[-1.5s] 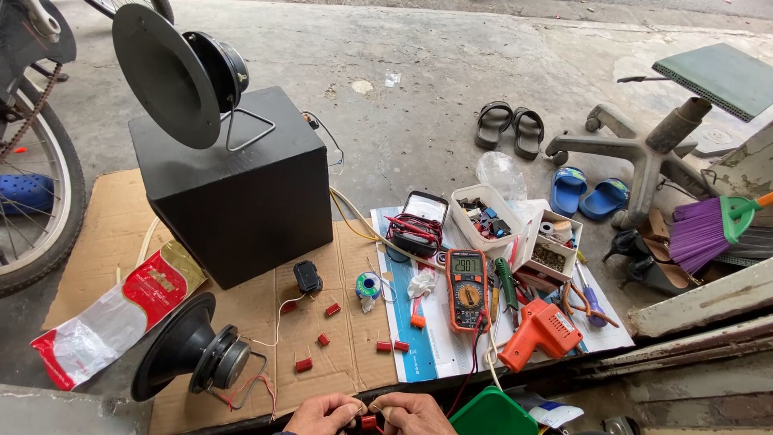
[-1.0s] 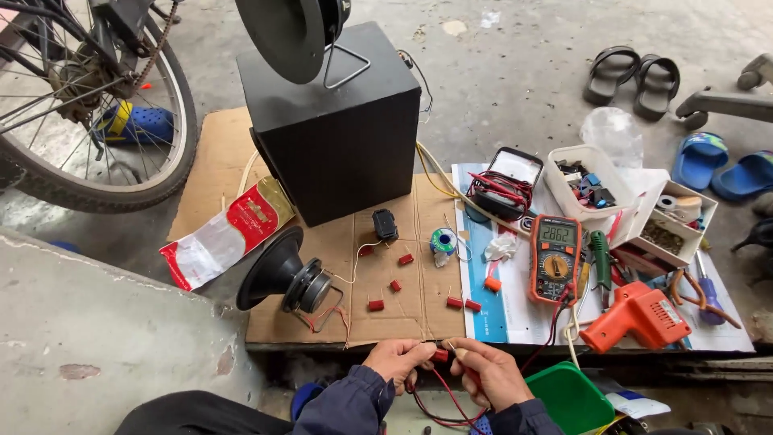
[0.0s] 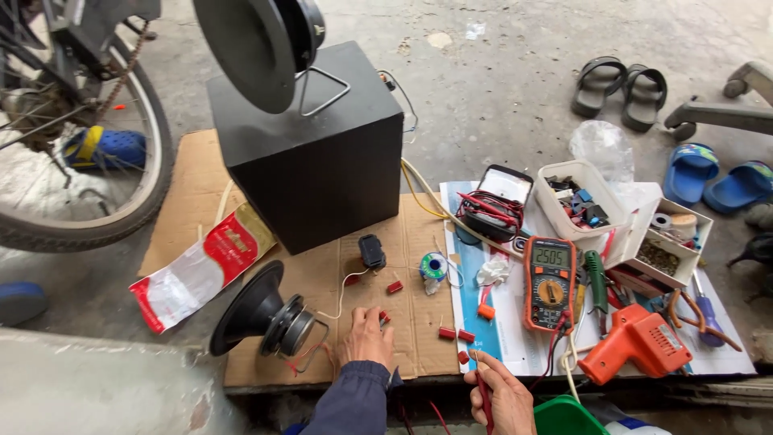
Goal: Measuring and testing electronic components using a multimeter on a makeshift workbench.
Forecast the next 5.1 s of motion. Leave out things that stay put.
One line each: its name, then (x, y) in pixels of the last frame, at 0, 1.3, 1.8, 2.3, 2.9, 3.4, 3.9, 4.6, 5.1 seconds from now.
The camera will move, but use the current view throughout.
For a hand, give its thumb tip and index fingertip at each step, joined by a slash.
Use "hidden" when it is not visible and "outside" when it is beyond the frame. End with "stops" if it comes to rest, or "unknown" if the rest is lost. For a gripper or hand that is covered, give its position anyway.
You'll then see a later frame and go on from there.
red multimeter probe: (484, 394) (442, 408) (444, 418) (439, 421) (440, 418) (475, 414) (477, 425) stops
black multimeter probe: hidden (384, 396) (371, 388) (381, 391) (381, 392) (390, 394) (399, 396) stops
red film capacitor: (464, 356) (408, 378) (397, 375) (402, 375) (410, 375) (443, 372) (443, 372) (433, 383) (433, 382)
small red film capacitor: (383, 317) (358, 303) stops
left hand: (388, 330)/(378, 312) (409, 394)/(399, 381) (392, 384)/(392, 381) (392, 382)/(393, 376) (404, 380)/(391, 369) (408, 385)/(417, 367) (421, 393)/(422, 391) stops
right hand: (484, 369)/(477, 353) (429, 383)/(414, 369) (433, 393)/(418, 382) (427, 394)/(416, 384) (430, 394)/(416, 383) (464, 388)/(449, 376) (462, 398)/(445, 389) stops

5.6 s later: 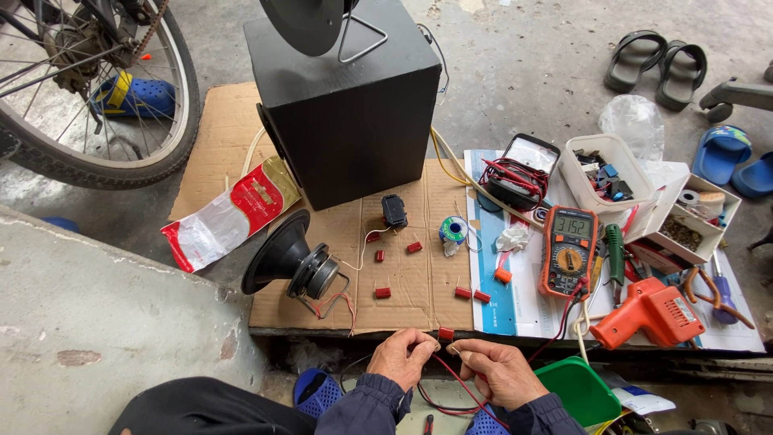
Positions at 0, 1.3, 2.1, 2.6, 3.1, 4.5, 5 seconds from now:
black multimeter probe: (411, 349) (398, 362) (398, 363) (398, 364) (400, 365) hidden hidden
red film capacitor: (446, 334) (431, 345) (432, 345) (431, 346) (433, 346) (343, 273) (343, 273)
small red film capacitor: (379, 255) (379, 255) (379, 255) (379, 255) (379, 255) (354, 270) (355, 270)
red film capacitor: (372, 237) (372, 237) (372, 237) (372, 237) (372, 237) (372, 237) (375, 257)
left hand: (429, 347)/(431, 352) (415, 361)/(419, 365) (415, 362)/(419, 365) (415, 361)/(420, 366) (418, 363)/(422, 367) (401, 344)/(400, 337) (396, 342)/(394, 334)
right hand: (469, 355)/(454, 348) (456, 365)/(437, 357) (455, 366)/(436, 357) (455, 366)/(437, 358) (459, 368)/(440, 359) (368, 270)/(377, 265) (386, 268)/(392, 264)

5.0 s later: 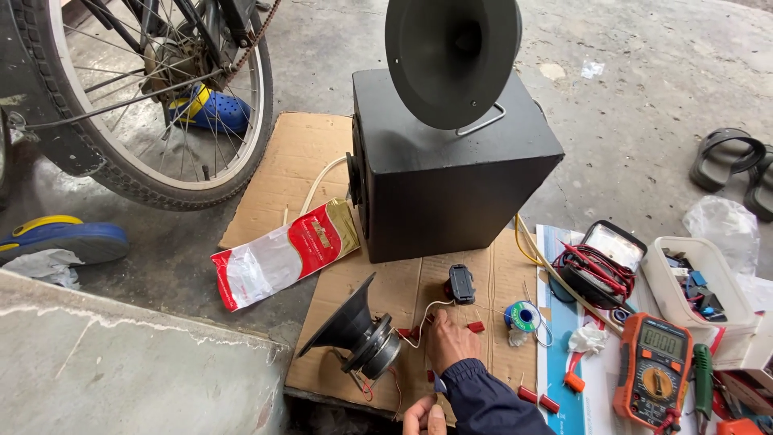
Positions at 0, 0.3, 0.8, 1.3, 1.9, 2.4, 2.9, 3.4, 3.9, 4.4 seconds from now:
red film capacitor: (432, 317) (456, 372) outside outside (476, 431) (473, 424) (490, 432) outside (497, 431) (492, 430)
left hand: (437, 410)/(434, 398) (431, 401)/(430, 396) outside outside outside outside outside outside outside outside
right hand: (438, 326)/(444, 322) (455, 383)/(463, 377) outside outside outside outside/(514, 420) outside/(489, 429) outside outside/(496, 434) outside/(491, 431)

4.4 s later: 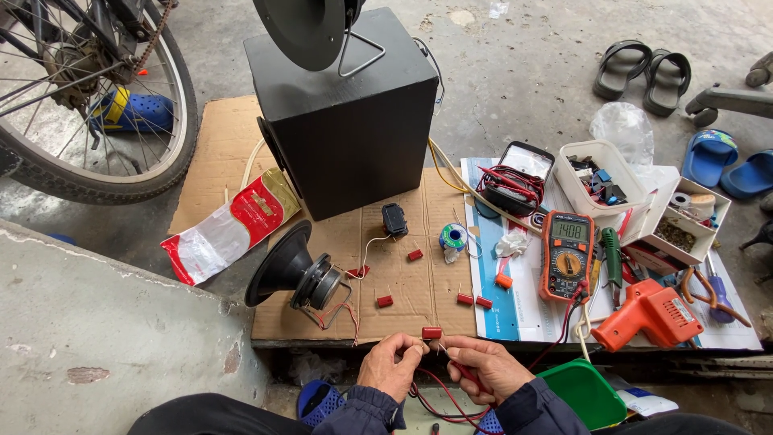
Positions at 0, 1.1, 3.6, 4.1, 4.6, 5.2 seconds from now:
red film capacitor: (431, 332) (430, 334) (420, 347) stops
left hand: (417, 352)/(423, 357) (418, 354)/(423, 359) (406, 363)/(415, 369) stops
right hand: (455, 350)/(441, 342) (456, 352)/(441, 342) (447, 367)/(429, 356) stops

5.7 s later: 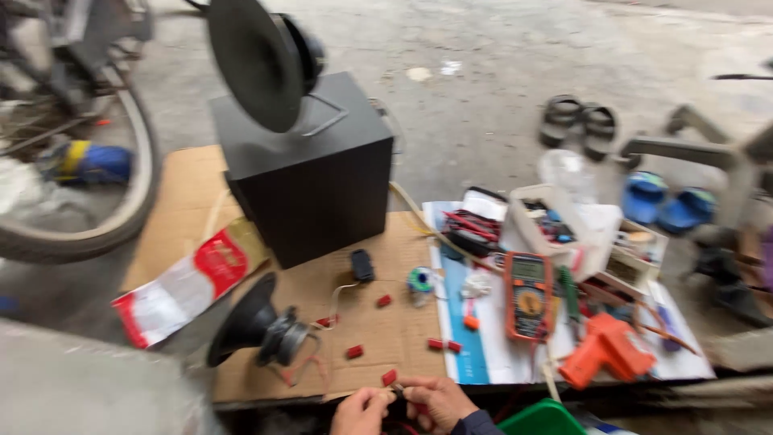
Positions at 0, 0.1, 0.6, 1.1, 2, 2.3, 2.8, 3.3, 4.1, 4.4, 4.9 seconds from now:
red multimeter probe: hidden (408, 401) (410, 319) (416, 329) (370, 366) (367, 365) (366, 379) (423, 380) (448, 401) (453, 427) (465, 426)
black multimeter probe: hidden hidden (330, 384) (352, 382) outside outside outside outside (363, 430) (363, 427) outside
red film capacitor: (389, 377) (376, 372) (333, 347) (331, 333) stops
red film capacitor: (384, 301) (384, 301) (388, 306) (393, 333) hidden hidden hidden hidden (399, 403) (396, 400) (408, 414)
left hand: (385, 398)/(387, 403) (370, 393)/(376, 396) (338, 371)/(341, 366) (364, 365)/(368, 366) (305, 419)/(317, 408) (318, 416)/(329, 407) (314, 419)/(325, 407) (365, 408)/(367, 402) (384, 409)/(391, 402) (379, 408)/(389, 402) (395, 422)/(401, 417)
right hand: (412, 393)/(397, 385) (401, 387)/(385, 377) (391, 312)/(409, 311) (409, 326)/(406, 336) (351, 370)/(371, 363) (361, 367)/(368, 360) (356, 383)/(370, 374) (403, 378)/(398, 381) (422, 384)/(419, 385) (453, 369)/(462, 355) (447, 390)/(436, 390)

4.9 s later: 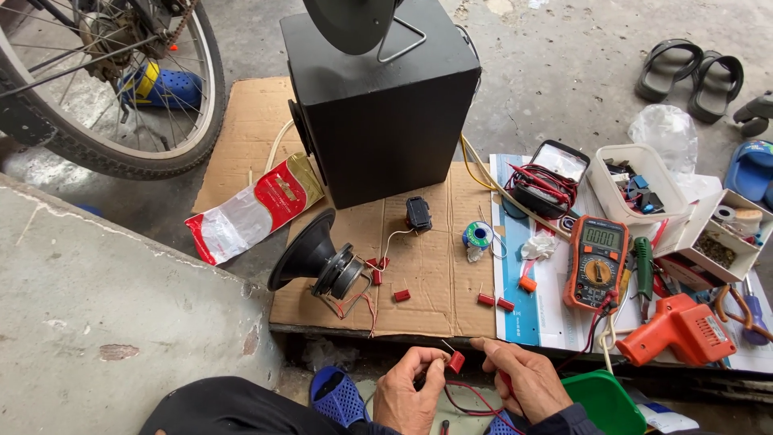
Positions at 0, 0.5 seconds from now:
red film capacitor: (455, 361) (461, 377)
right hand: (492, 345)/(478, 345) (479, 362)/(461, 359)

